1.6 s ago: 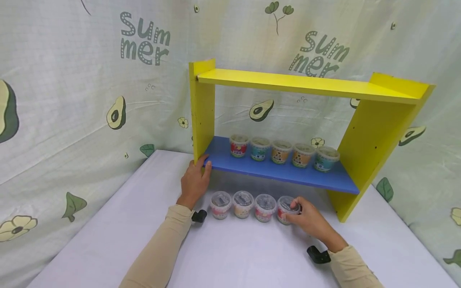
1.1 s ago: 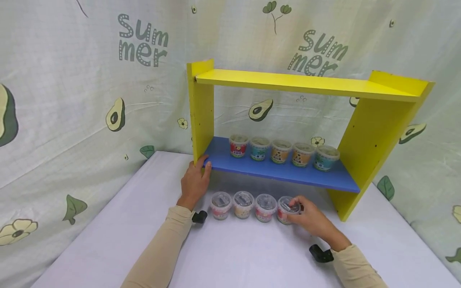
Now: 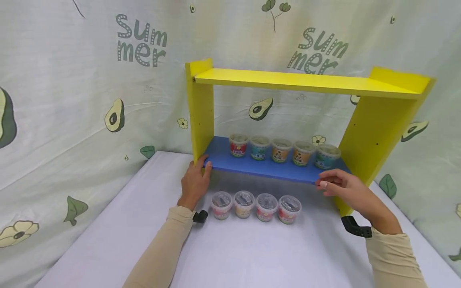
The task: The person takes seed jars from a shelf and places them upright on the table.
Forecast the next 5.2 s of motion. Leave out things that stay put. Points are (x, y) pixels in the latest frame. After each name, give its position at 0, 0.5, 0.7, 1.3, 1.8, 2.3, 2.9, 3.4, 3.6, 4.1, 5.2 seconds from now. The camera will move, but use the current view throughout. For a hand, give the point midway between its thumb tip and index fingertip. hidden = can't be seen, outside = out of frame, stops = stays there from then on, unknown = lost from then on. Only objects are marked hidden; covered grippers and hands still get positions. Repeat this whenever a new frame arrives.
seed jar with teal label: (328, 157) (328, 157) (328, 157) (328, 157) (326, 157) (327, 157) (332, 156) (336, 156) (338, 158) (334, 166) (333, 179)
right hand: (324, 183) (339, 165) (345, 163) (346, 157) (342, 151) (338, 148) (344, 148) (352, 151) (353, 153) (349, 160) (346, 172)

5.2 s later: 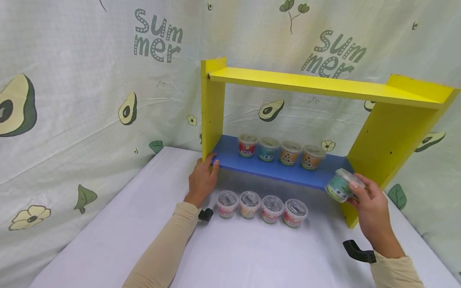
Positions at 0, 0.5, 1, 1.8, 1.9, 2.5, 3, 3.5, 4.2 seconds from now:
seed jar with teal label: (343, 186) (342, 194) (339, 200) (330, 211) (330, 212) (322, 217) stops
right hand: (357, 180) (355, 186) (352, 193) (341, 205) (340, 206) (331, 212) (328, 213) (326, 215) (324, 215)

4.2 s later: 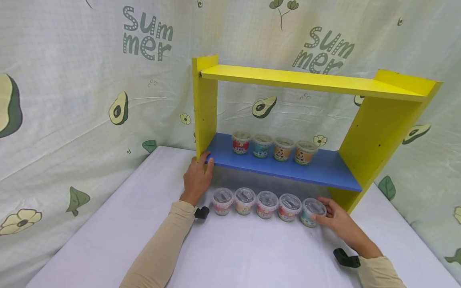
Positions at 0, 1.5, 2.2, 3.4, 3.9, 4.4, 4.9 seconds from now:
right hand: (318, 208) (339, 196) (340, 187) (329, 158) (317, 151) (312, 148) (312, 151)

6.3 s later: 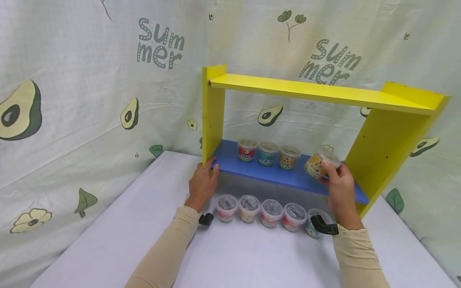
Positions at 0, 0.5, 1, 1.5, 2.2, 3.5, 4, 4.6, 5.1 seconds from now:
seed jar with orange label: (321, 164) (313, 166) (292, 169) (272, 177) (247, 194) (229, 228) (225, 230) (225, 228) (226, 225)
right hand: (330, 161) (323, 161) (301, 167) (279, 176) (252, 192) (232, 224) (229, 229) (229, 228) (230, 225)

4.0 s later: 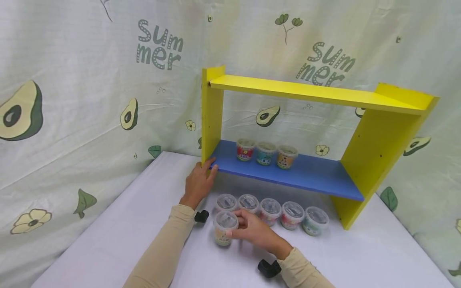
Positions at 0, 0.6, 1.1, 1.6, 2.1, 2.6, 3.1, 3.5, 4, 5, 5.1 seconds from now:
right hand: (229, 227) (228, 227) (229, 223) (229, 221) (228, 224) (240, 223) (260, 200) (284, 181) (300, 163) (295, 149) (295, 149)

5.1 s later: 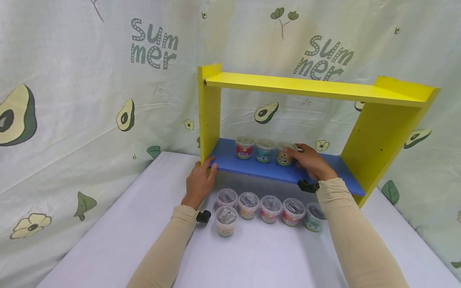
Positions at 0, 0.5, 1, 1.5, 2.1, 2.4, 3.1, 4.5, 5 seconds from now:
seed jar with orange label: (286, 154) (285, 154) (290, 157) (294, 156) (295, 160) (292, 162) (281, 174) (267, 196) (263, 204)
right hand: (294, 146) (291, 148) (297, 149) (301, 150) (303, 153) (300, 156) (288, 167) (273, 191) (267, 199)

